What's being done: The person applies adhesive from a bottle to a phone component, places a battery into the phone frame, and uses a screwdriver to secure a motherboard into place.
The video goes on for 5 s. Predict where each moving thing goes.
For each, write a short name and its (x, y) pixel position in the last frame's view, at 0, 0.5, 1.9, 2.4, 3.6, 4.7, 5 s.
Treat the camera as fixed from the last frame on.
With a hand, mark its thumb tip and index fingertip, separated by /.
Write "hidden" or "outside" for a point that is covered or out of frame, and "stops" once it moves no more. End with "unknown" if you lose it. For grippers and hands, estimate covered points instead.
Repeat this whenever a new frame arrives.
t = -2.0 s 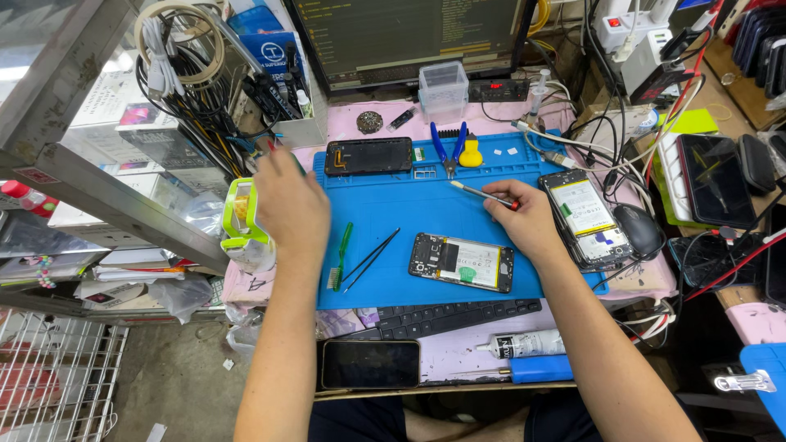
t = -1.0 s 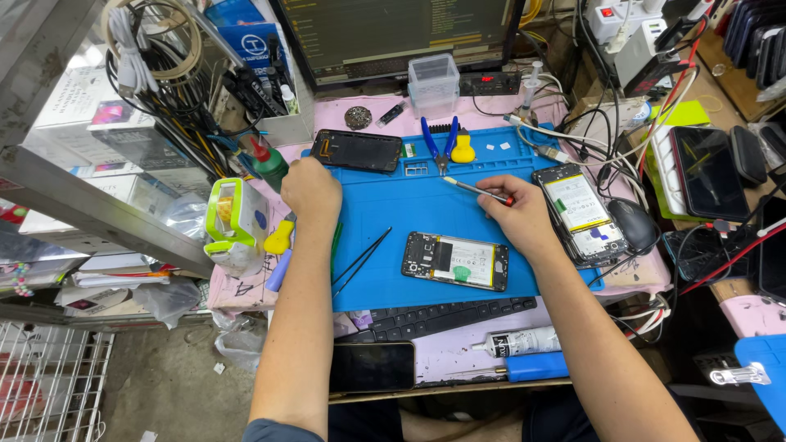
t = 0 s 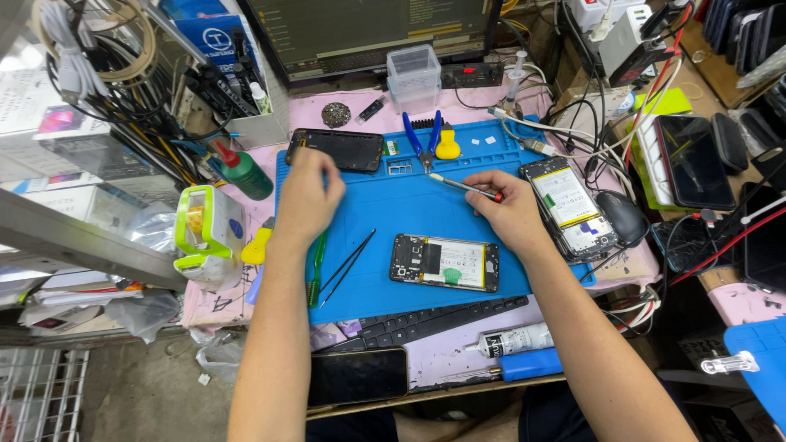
red-capped precision screwdriver: (467, 187) (456, 196) (455, 202) (454, 203) (452, 209) (458, 206) (459, 199)
left hand: (335, 174)/(329, 169) (380, 198)/(382, 198) (400, 205)/(398, 202) (399, 202)/(398, 201) (401, 201)/(403, 203) (395, 195)/(398, 188) (392, 203)/(402, 185)
right hand: (467, 198)/(466, 183) (462, 206)/(460, 192) (459, 212)/(459, 198) (459, 213)/(459, 200) (457, 218)/(457, 205) (461, 213)/(462, 201) (464, 205)/(465, 194)

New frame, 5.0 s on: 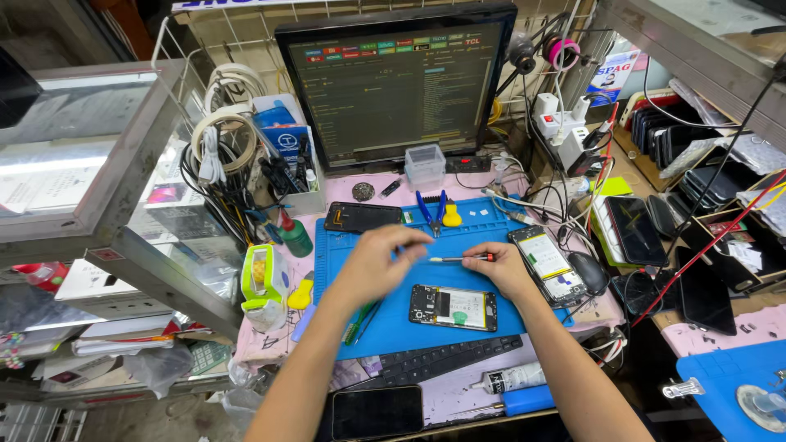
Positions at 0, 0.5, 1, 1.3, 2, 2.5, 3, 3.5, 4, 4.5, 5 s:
red-capped precision screwdriver: (461, 259) (461, 260) (461, 259) (463, 250) (459, 247) (441, 273) (440, 277) (436, 282) hidden hidden hidden
left hand: (422, 254)/(428, 242) outside/(489, 440) outside/(496, 432) (396, 320)/(392, 296) (397, 313)/(392, 297) (408, 328)/(416, 305) (412, 328)/(419, 310) stops
right hand: (465, 264)/(465, 255) (464, 263)/(465, 254) (466, 265)/(466, 256) (468, 257)/(468, 248) (465, 252)/(465, 245) (442, 272)/(439, 269) (438, 280)/(438, 277) (428, 294)/(427, 273) (430, 287)/(422, 276) (426, 285)/(424, 279) (423, 282)/(432, 274)

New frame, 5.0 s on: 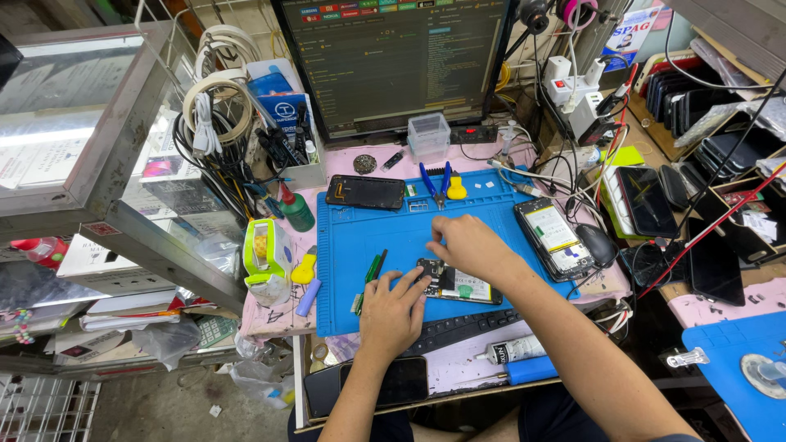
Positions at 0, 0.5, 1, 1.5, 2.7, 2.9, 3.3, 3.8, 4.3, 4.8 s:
black tweezers: (381, 262) (381, 262) (381, 262) (381, 262) (381, 262) (381, 262) (381, 262) (383, 272) (349, 250) (345, 257)
green cleaning brush: (367, 282) (367, 282) (367, 282) (367, 282) (367, 282) (367, 282) (367, 282) (369, 278) (332, 254) (333, 261)
left hand: (422, 297)/(427, 278) (423, 297)/(428, 277) (422, 297)/(428, 278) (423, 298)/(428, 279) (422, 298)/(427, 279) (421, 298)/(426, 279) (421, 300)/(426, 281) (376, 287)/(363, 286) (347, 260)/(326, 258) (371, 202)/(371, 200)
right hand: (430, 250)/(440, 242) (437, 262)/(435, 249) (427, 258)/(434, 251) (436, 256)/(438, 252) (434, 264)/(437, 256) (429, 258)/(432, 246) (490, 233)/(492, 225) (495, 245)/(485, 237) (498, 247)/(489, 242) (501, 244)/(492, 241)

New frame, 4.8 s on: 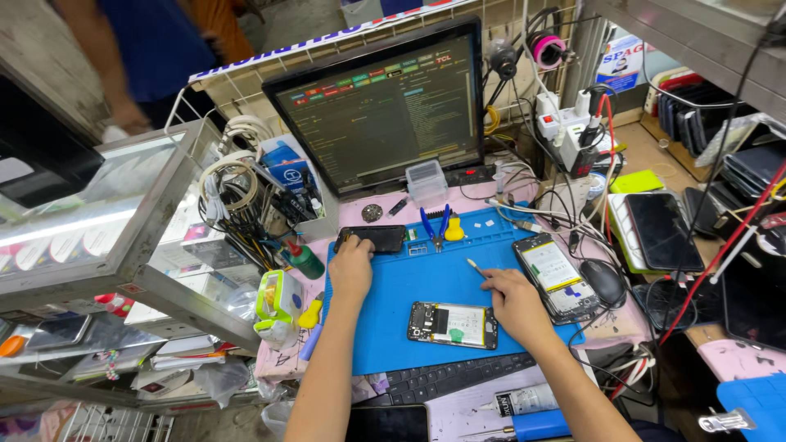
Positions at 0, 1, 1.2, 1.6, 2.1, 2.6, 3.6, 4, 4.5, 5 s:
red phone back cover with black inside: (371, 239) (465, 291) (462, 293) (459, 300) stops
left hand: (371, 252)/(371, 250) (383, 327)/(383, 320) (386, 339)/(388, 333) (416, 324)/(418, 312) (427, 315)/(431, 307) (430, 315)/(429, 313) (429, 327)/(432, 318) (441, 336)/(439, 332) (426, 338)/(431, 314) (432, 337)/(433, 313)
right hand: (494, 289)/(485, 285) (494, 306)/(491, 296) (491, 306)/(504, 311) (489, 309)/(496, 310) stops

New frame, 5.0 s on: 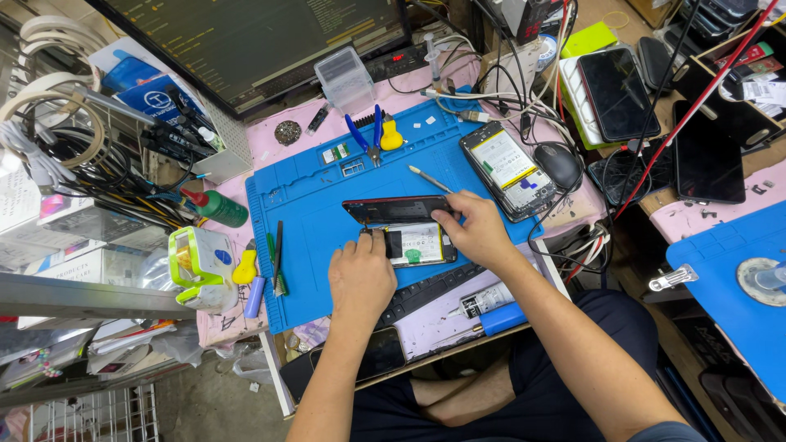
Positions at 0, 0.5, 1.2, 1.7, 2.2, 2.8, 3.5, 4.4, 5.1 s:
phone body with white battery and green sticker: (409, 244) (409, 244) (409, 244) (409, 244) (409, 244) (409, 255) (398, 235) (383, 253) (385, 262)
red phone back cover with black inside: (398, 210) (399, 209) (398, 211) (398, 212) (399, 214) (404, 235) (389, 235) (373, 259) (374, 268)
left hand: (381, 256)/(377, 232) (376, 256)/(375, 232) (378, 260)/(377, 232) (379, 259)/(380, 244) (376, 259)/(374, 234) (351, 260)/(359, 241) (323, 262)/(316, 237) (392, 300)/(332, 229) (379, 280)/(327, 226)
right hand: (435, 216)/(442, 206) (436, 216)/(443, 208) (435, 217)/(441, 212) (435, 216)/(441, 209) (437, 217)/(441, 208) (461, 228)/(427, 216) (427, 268)/(394, 210) (408, 306)/(396, 252) (408, 316)/(397, 273)

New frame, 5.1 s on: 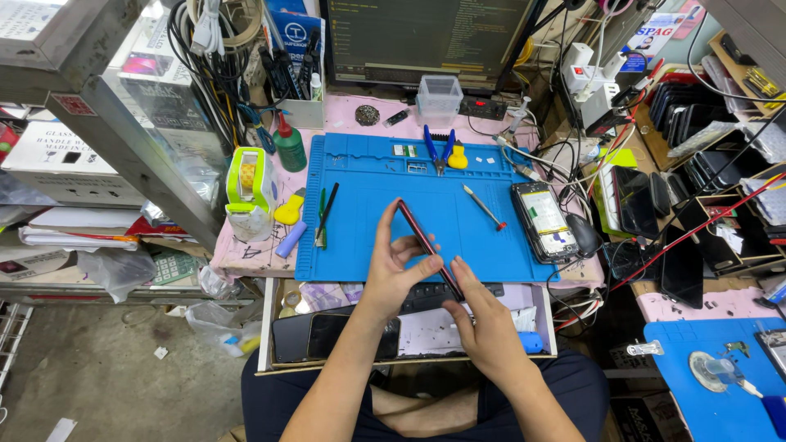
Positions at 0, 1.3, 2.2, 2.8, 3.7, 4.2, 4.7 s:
phone body with white battery and green sticker: (431, 254) (438, 254) (451, 285) (467, 304) (470, 295) (487, 294) (482, 302)
red phone back cover with black inside: (434, 252) (440, 252) (454, 279) (469, 309) (474, 293) (495, 293) (486, 304)
left hand: (439, 262)/(398, 203) (430, 250)/(397, 216) (427, 276)/(431, 259) (466, 312)/(467, 297) (456, 292)/(463, 276) (477, 302)/(476, 281) (470, 307)/(480, 286)
right hand: (448, 304)/(456, 263) (479, 281)/(480, 263) (485, 301)/(487, 274) (489, 320)/(480, 289) (477, 309)/(480, 281) (502, 301)/(503, 289) (484, 316)/(489, 295)

